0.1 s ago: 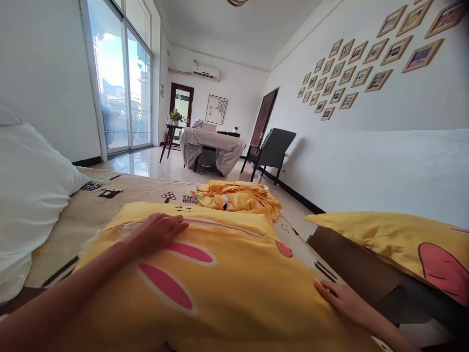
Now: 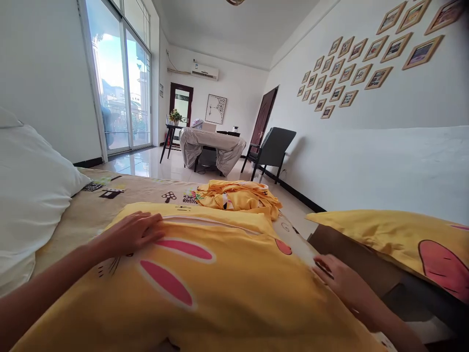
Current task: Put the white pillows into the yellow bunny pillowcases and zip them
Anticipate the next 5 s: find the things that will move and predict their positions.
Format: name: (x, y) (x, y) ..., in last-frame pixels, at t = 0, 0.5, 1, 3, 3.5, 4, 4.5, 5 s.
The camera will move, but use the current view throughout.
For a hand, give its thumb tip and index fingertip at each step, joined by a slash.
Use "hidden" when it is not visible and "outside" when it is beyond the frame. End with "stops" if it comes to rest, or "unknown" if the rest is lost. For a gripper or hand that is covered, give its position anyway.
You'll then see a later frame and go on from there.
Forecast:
pillow in yellow bunny pillowcase: (198, 279) (198, 283) (202, 273) (135, 208) (203, 189) (201, 220) stops
left hand: (166, 232)/(156, 233) (149, 221)/(142, 230) (159, 208)/(149, 219) unknown
right hand: (309, 266)/(309, 267) (244, 246)/(241, 237) (252, 233)/(255, 232) (334, 284)/(319, 281) (281, 239)/(276, 241) (243, 259)/(251, 243) (246, 247)/(252, 249) (256, 248)/(252, 249)

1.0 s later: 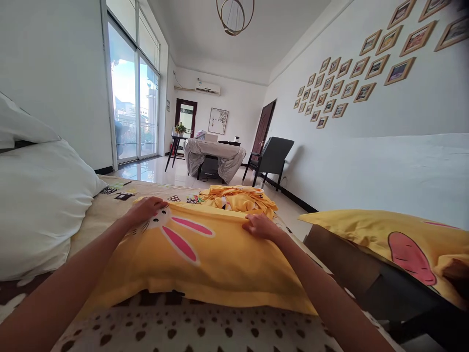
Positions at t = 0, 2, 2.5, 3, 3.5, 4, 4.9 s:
pillow in yellow bunny pillowcase: (202, 254) (158, 190) (203, 184) (202, 212) (204, 211) (202, 211) (192, 203)
right hand: (244, 225)/(247, 224) (291, 245)/(282, 245) (262, 223)/(261, 227) (237, 245)/(244, 233) (240, 236)/(244, 238) (247, 237)/(244, 238) (239, 203)/(240, 209)

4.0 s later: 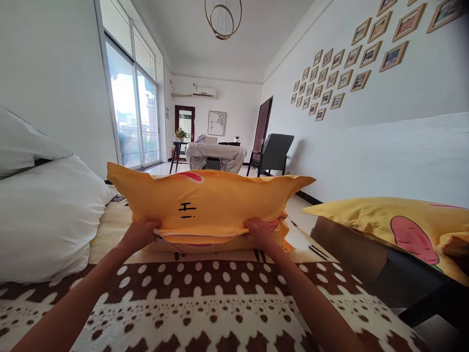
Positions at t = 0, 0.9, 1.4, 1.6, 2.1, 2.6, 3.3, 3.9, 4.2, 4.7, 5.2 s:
pillow in yellow bunny pillowcase: (207, 210) (197, 204) (199, 202) (198, 202) (199, 202) (200, 200) (200, 199) (200, 201) (200, 202) (198, 200) (196, 198)
left hand: (155, 231)/(156, 232) (149, 197)/(150, 202) (161, 216)/(158, 217) (164, 221)/(161, 223) (162, 215)/(156, 216) (154, 208)/(157, 207) (149, 207)/(149, 206) (148, 210)/(150, 207) (147, 215)/(156, 216) (218, 217)/(222, 222) (242, 219)/(244, 221)
right hand: (252, 232)/(249, 233) (241, 200)/(242, 206) (232, 211)/(234, 215) (235, 216)/(237, 217) (231, 214)/(238, 216) (243, 212)/(236, 211) (242, 214)/(239, 213) (240, 218)/(235, 219) (252, 213)/(247, 213) (255, 219)/(252, 218) (253, 220)/(249, 221)

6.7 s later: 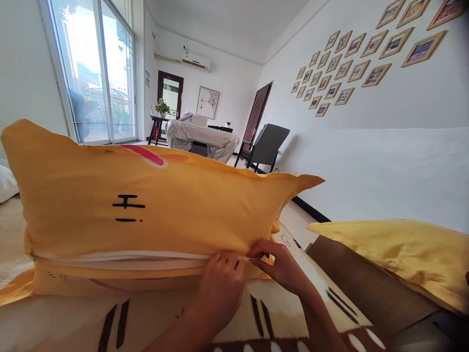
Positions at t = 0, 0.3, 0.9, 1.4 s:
left hand: (234, 272)/(238, 276) (229, 271)/(236, 274) (236, 269)/(247, 265) (242, 264)/(244, 270)

